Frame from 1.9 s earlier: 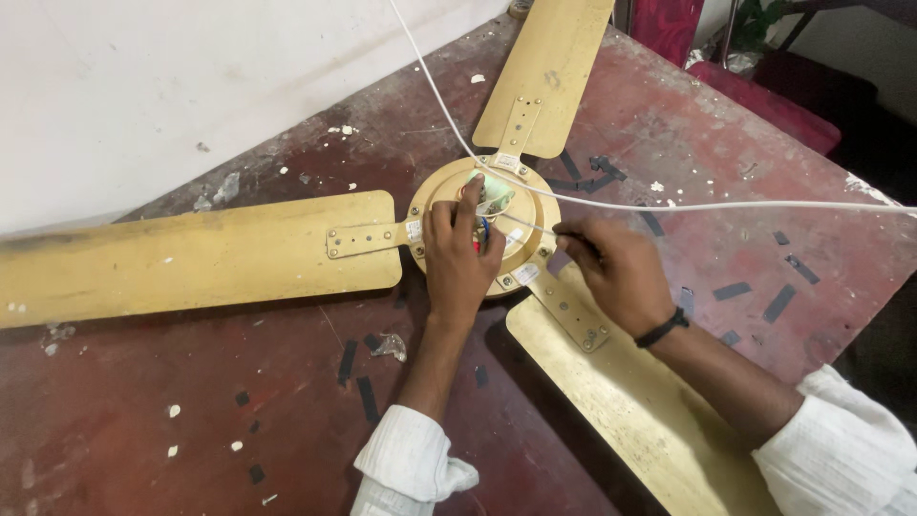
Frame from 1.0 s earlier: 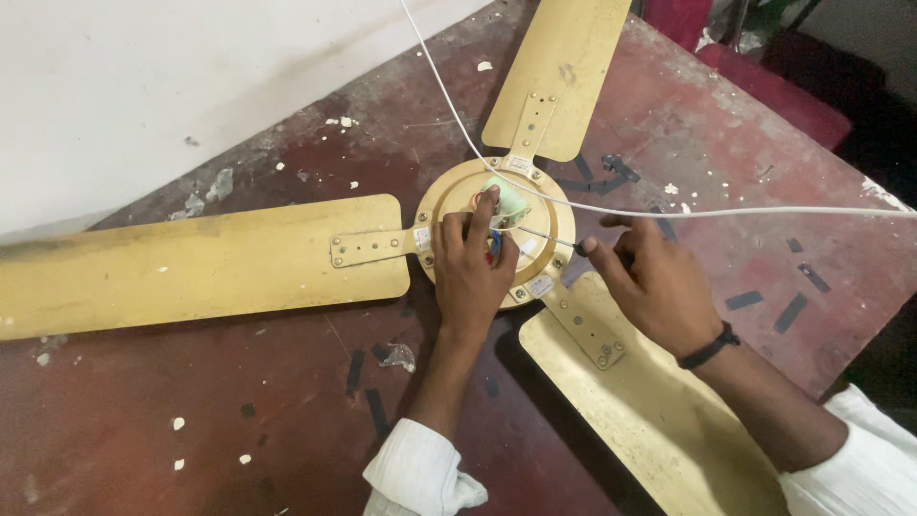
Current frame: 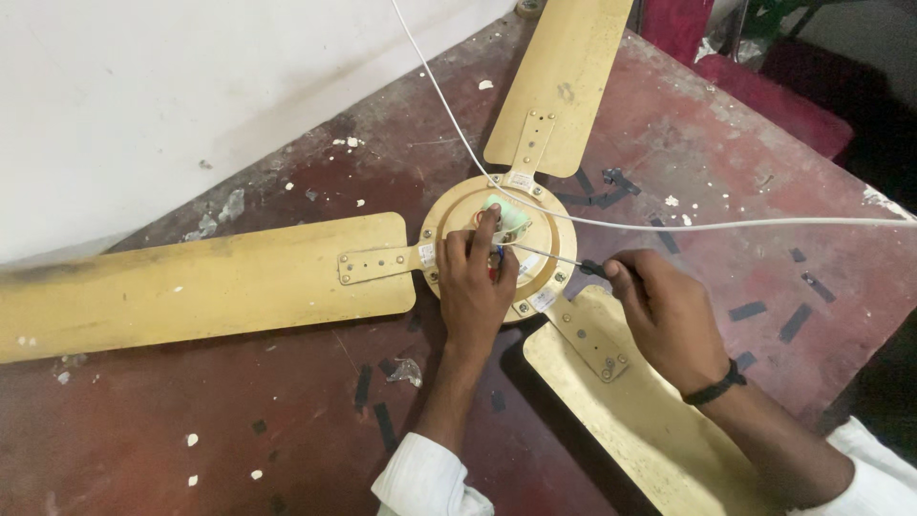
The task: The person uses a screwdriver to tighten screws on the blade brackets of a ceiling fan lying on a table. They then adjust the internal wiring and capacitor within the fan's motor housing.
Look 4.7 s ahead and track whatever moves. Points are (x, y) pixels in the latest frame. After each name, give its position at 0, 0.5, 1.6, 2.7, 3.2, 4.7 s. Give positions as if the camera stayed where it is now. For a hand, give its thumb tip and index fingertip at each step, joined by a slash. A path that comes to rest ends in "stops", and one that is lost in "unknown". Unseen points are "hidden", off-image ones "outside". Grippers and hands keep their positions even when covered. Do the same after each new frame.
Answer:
right hand: (611, 272)/(614, 264) (608, 268)/(610, 261) (588, 300)/(611, 267) (599, 281)/(617, 244) (593, 286)/(610, 275) (600, 281)/(606, 263)

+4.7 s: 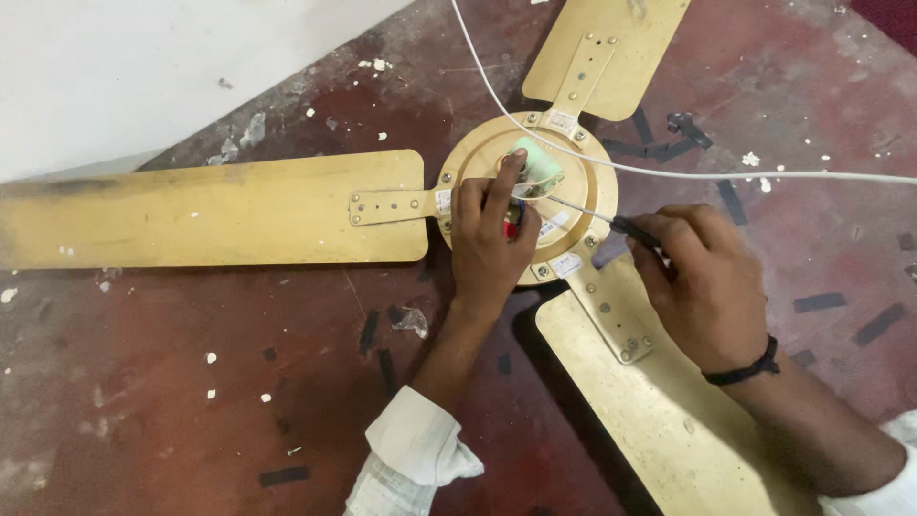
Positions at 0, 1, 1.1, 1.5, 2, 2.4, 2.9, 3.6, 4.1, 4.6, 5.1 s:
black-handled screwdriver: (615, 224) (611, 237) (613, 237) (609, 236) (605, 232) (603, 238) (592, 239) (601, 226) (568, 324) (401, 376) (388, 378)
left hand: (527, 206)/(519, 152) (531, 207)/(524, 152) (530, 207)/(523, 152) (530, 207)/(523, 153) (528, 208)/(519, 153) (522, 206)/(523, 153) (524, 208)/(521, 155) (523, 207)/(520, 152) (514, 266)/(513, 222) (381, 380)/(380, 362) (373, 387)/(367, 368)
right hand: (633, 244)/(643, 224) (622, 259)/(643, 230) (625, 256)/(640, 229) (610, 249)/(623, 241) (603, 245)/(613, 242) (608, 243)/(613, 253) (590, 255)/(608, 258) (609, 222)/(613, 240) (585, 339)/(600, 319) (455, 370)/(452, 353) (451, 362)/(441, 342)

